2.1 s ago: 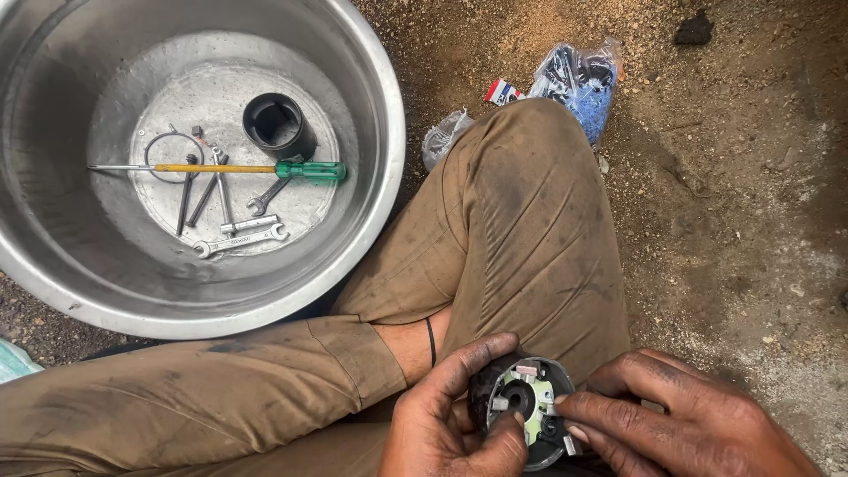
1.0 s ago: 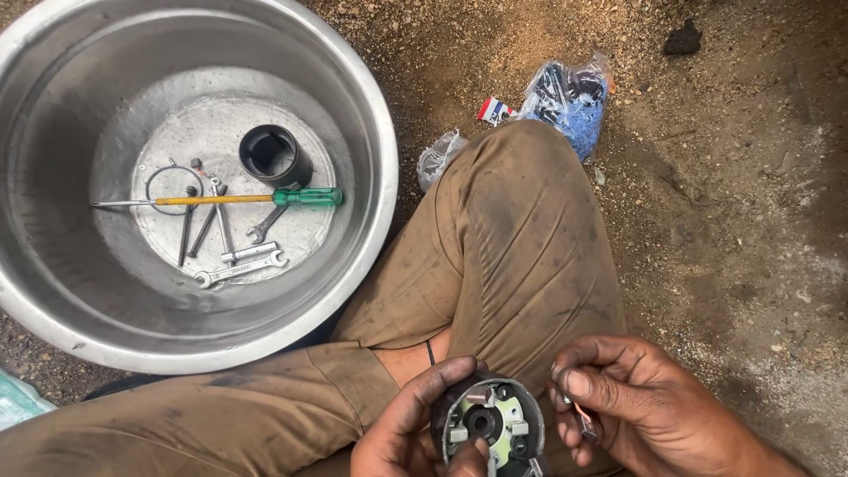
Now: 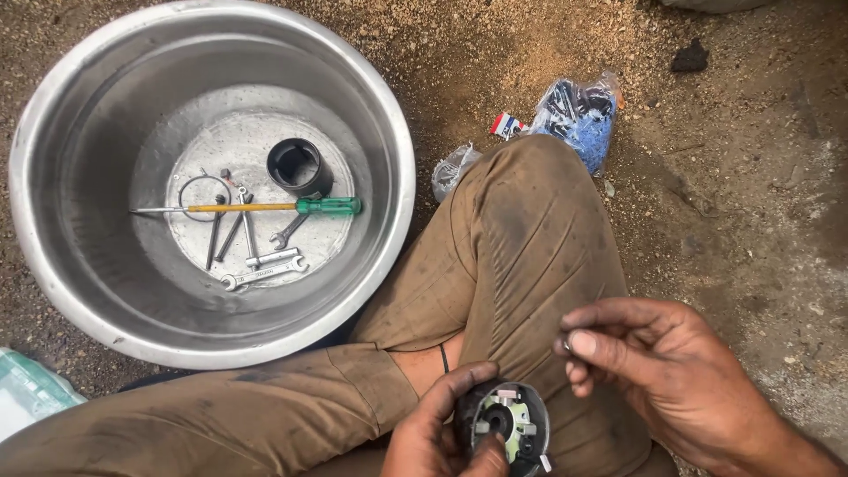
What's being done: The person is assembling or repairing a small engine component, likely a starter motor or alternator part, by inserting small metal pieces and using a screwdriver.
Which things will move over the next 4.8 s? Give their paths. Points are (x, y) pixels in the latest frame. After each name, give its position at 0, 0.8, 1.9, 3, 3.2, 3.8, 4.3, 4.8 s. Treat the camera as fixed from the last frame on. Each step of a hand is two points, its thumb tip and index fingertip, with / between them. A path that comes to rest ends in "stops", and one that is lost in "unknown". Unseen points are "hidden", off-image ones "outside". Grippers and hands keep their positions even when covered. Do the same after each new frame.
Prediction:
round starter motor end cap with brush plate: (505, 428) (490, 415) (488, 428) (485, 432) (483, 433) (484, 427) (483, 421) (487, 429)
carbon brush with copper lead and screw: (567, 347) (470, 354) (472, 368) (469, 369) (468, 366) (470, 367) (475, 364) (476, 379)
left hand: (497, 439)/(490, 369) (474, 372)/(460, 350) (464, 374)/(464, 365) (464, 379)/(459, 369) (469, 383)/(459, 357) (468, 379)/(463, 365) (465, 383)/(459, 370) (475, 388)/(464, 380)
right hand: (589, 339)/(564, 328) (488, 351)/(479, 349) (487, 369)/(472, 361) (481, 375)/(459, 361) (482, 368)/(462, 360) (484, 365)/(461, 361) (492, 358)/(474, 365) (493, 376)/(476, 375)

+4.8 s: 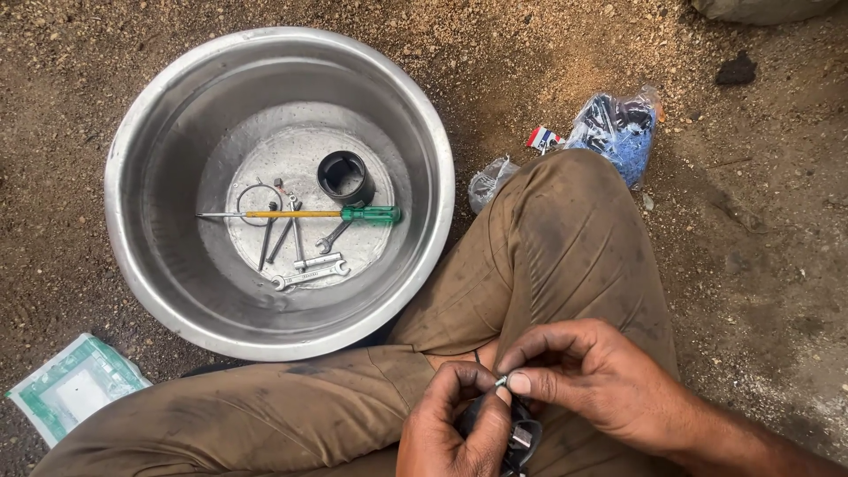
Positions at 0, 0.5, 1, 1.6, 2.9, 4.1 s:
round starter motor end cap with brush plate: (511, 431) (501, 435) (483, 405) (484, 400) (463, 389) (344, 265)
carbon brush with copper lead and screw: (502, 382) (539, 357) (571, 413) (577, 405) (522, 355) (340, 238)
left hand: (501, 390)/(490, 382) (469, 369)/(491, 363) (432, 361)/(465, 350) (486, 382)/(470, 347) (461, 383)/(437, 353) (341, 250)/(322, 229)
right hand: (518, 380)/(502, 378) (545, 331)/(523, 330) (580, 414)/(582, 393) (587, 384)/(571, 377) (540, 365)/(532, 349) (357, 241)/(349, 227)

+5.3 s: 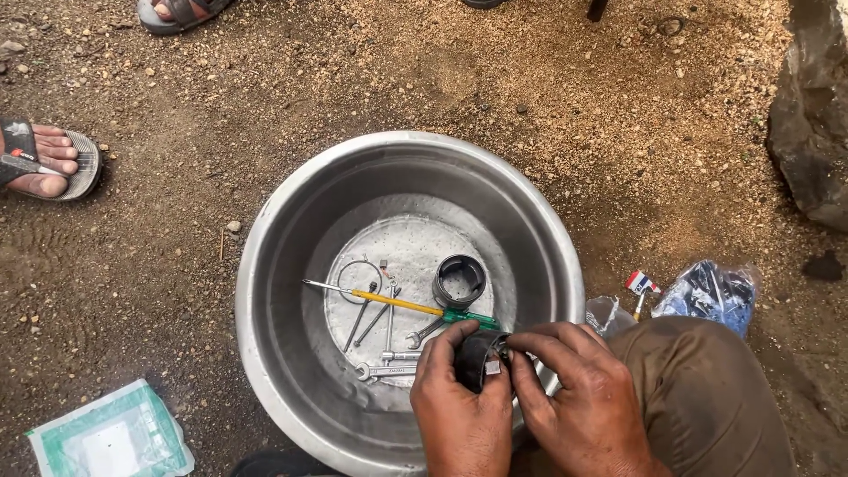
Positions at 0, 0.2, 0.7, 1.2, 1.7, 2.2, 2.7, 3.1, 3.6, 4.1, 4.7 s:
round starter motor end cap with brush plate: (482, 360) (483, 362) (485, 360) (487, 364) (486, 365) (487, 370) (427, 349) (351, 339) (389, 353) (429, 364) (438, 358)
yellow screwdriver with green handle: (401, 303) (401, 303) (401, 303) (401, 303) (401, 303) (401, 303) (401, 303) (404, 329) (570, 340) (784, 272) (623, 341)
carbon brush with copper lead and screw: (505, 348) (508, 352) (526, 357) (527, 361) (509, 366) (512, 370) hidden hidden hidden hidden (455, 354)
left hand: (495, 358)/(473, 326) (497, 361)/(470, 323) (495, 360)/(473, 326) (502, 366)/(479, 323) (498, 361)/(480, 323) (498, 362)/(490, 330) (428, 339)/(408, 306) (350, 328)/(322, 294) (389, 340)/(373, 308) (428, 352)/(420, 317) (444, 337)/(433, 308)
right hand: (516, 357)/(515, 339) (520, 362)/(518, 343) (513, 362)/(534, 338) (512, 366)/(534, 336) (514, 386)/(513, 322) (522, 382)/(520, 332) (526, 338)/(522, 309) (503, 358)/(501, 355) (588, 280)/(564, 268) outside/(798, 236) (656, 327)/(656, 302)

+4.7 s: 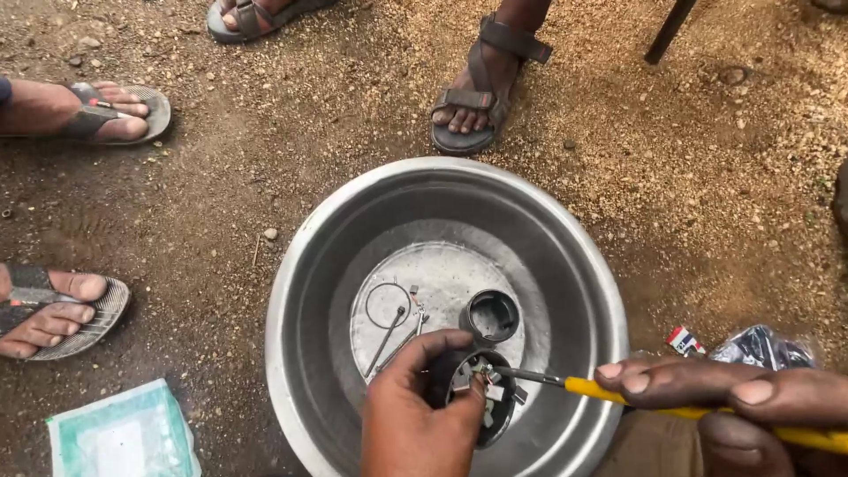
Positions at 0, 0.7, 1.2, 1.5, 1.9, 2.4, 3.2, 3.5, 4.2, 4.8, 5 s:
round starter motor end cap with brush plate: (474, 392) (486, 395) (487, 396) (494, 399) (491, 399) (494, 406) stops
yellow screwdriver with green handle: (702, 412) (680, 393) (708, 402) (722, 395) (729, 393) (729, 403) (728, 394) (725, 390) (729, 412) (705, 371) (708, 405)
carbon brush with copper lead and screw: (493, 391) (512, 392) (506, 390) (507, 393) (506, 394) (507, 400) hidden hidden hidden hidden hidden
left hand: (483, 371)/(473, 339) (492, 378)/(481, 338) (493, 374)/(482, 341) (496, 378)/(485, 343) (497, 380)/(485, 345) (500, 392)/(491, 351) (492, 398)/(489, 360) (495, 401)/(492, 358) (497, 398)/(493, 354) (502, 395)/(494, 357) (496, 395)/(490, 351)
right hand: (728, 398)/(735, 371) (713, 375)/(722, 365) (672, 387)/(701, 314) (662, 381)/(699, 322) (649, 390)/(697, 336) (633, 376)/(723, 347) (642, 404)/(687, 326) (633, 396)/(667, 331) (595, 428)/(625, 351) (626, 401)/(618, 337) (596, 419)/(636, 358)

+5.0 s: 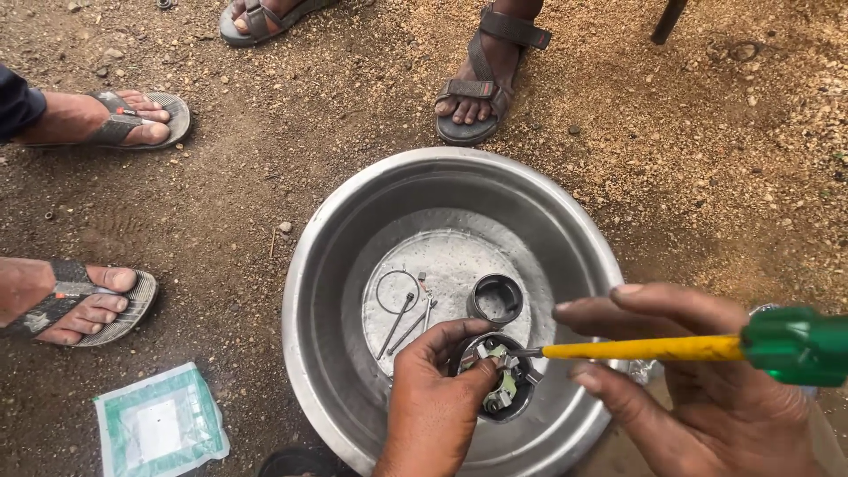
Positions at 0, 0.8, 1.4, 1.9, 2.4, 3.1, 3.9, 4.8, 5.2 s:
round starter motor end cap with brush plate: (494, 376) (485, 374) (485, 368) (348, 316) (337, 321) (333, 313) (346, 322) (478, 399) (470, 386)
yellow screwdriver with green handle: (689, 348) (803, 248) (530, 280) stops
left hand: (499, 365)/(492, 323) (489, 365)/(489, 324) (461, 370)/(484, 314) (335, 331)/(313, 267) (326, 333)/(303, 279) (262, 292)/(298, 265) (255, 306)/(315, 275) (485, 334)/(499, 348) (473, 326)/(482, 338)
right hand: (586, 375)/(622, 310) (696, 272)/(722, 228) (518, 309)/(521, 273) (542, 310)/(527, 276) (434, 287)/(427, 281) (390, 268)/(392, 261) (374, 286)/(393, 285) (495, 334)/(499, 312) (490, 335)/(488, 315)

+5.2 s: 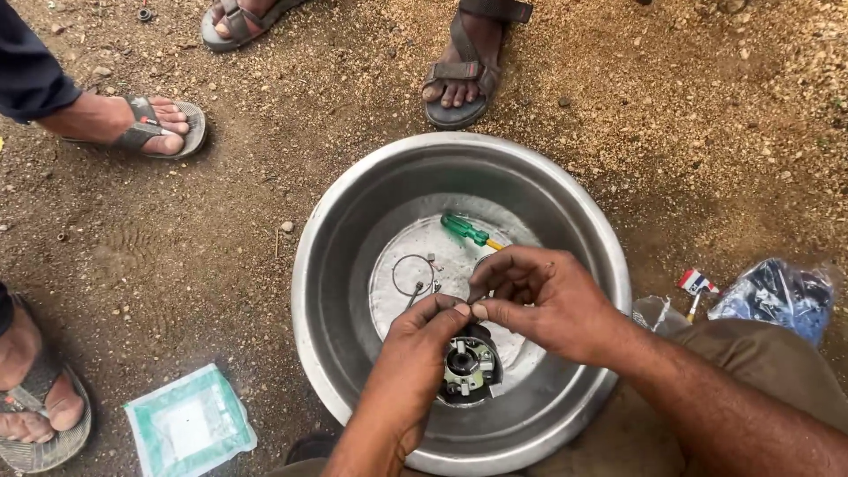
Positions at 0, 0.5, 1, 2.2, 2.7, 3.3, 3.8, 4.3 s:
round starter motor end cap with brush plate: (465, 366) (460, 371) (457, 369) (457, 370) (438, 348) (436, 330) (475, 357) (482, 334)
carbon brush with copper lead: (432, 260) (432, 260) (432, 260) (432, 260) (432, 260) (464, 281) (492, 300) (494, 284)
left hand: (462, 308)/(472, 318) (464, 321)/(471, 328) (459, 318)/(468, 327) (460, 317)/(467, 328) (421, 292)/(439, 306) (352, 275)/(425, 289) (493, 324)/(494, 310) (481, 295)/(485, 305)
right hand: (481, 315)/(477, 296) (480, 312)/(471, 304) (486, 300)/(473, 283) (476, 334)/(465, 321) (479, 299)/(474, 291) (437, 269)/(440, 257) (510, 284)/(496, 280) (510, 272)/(498, 269)

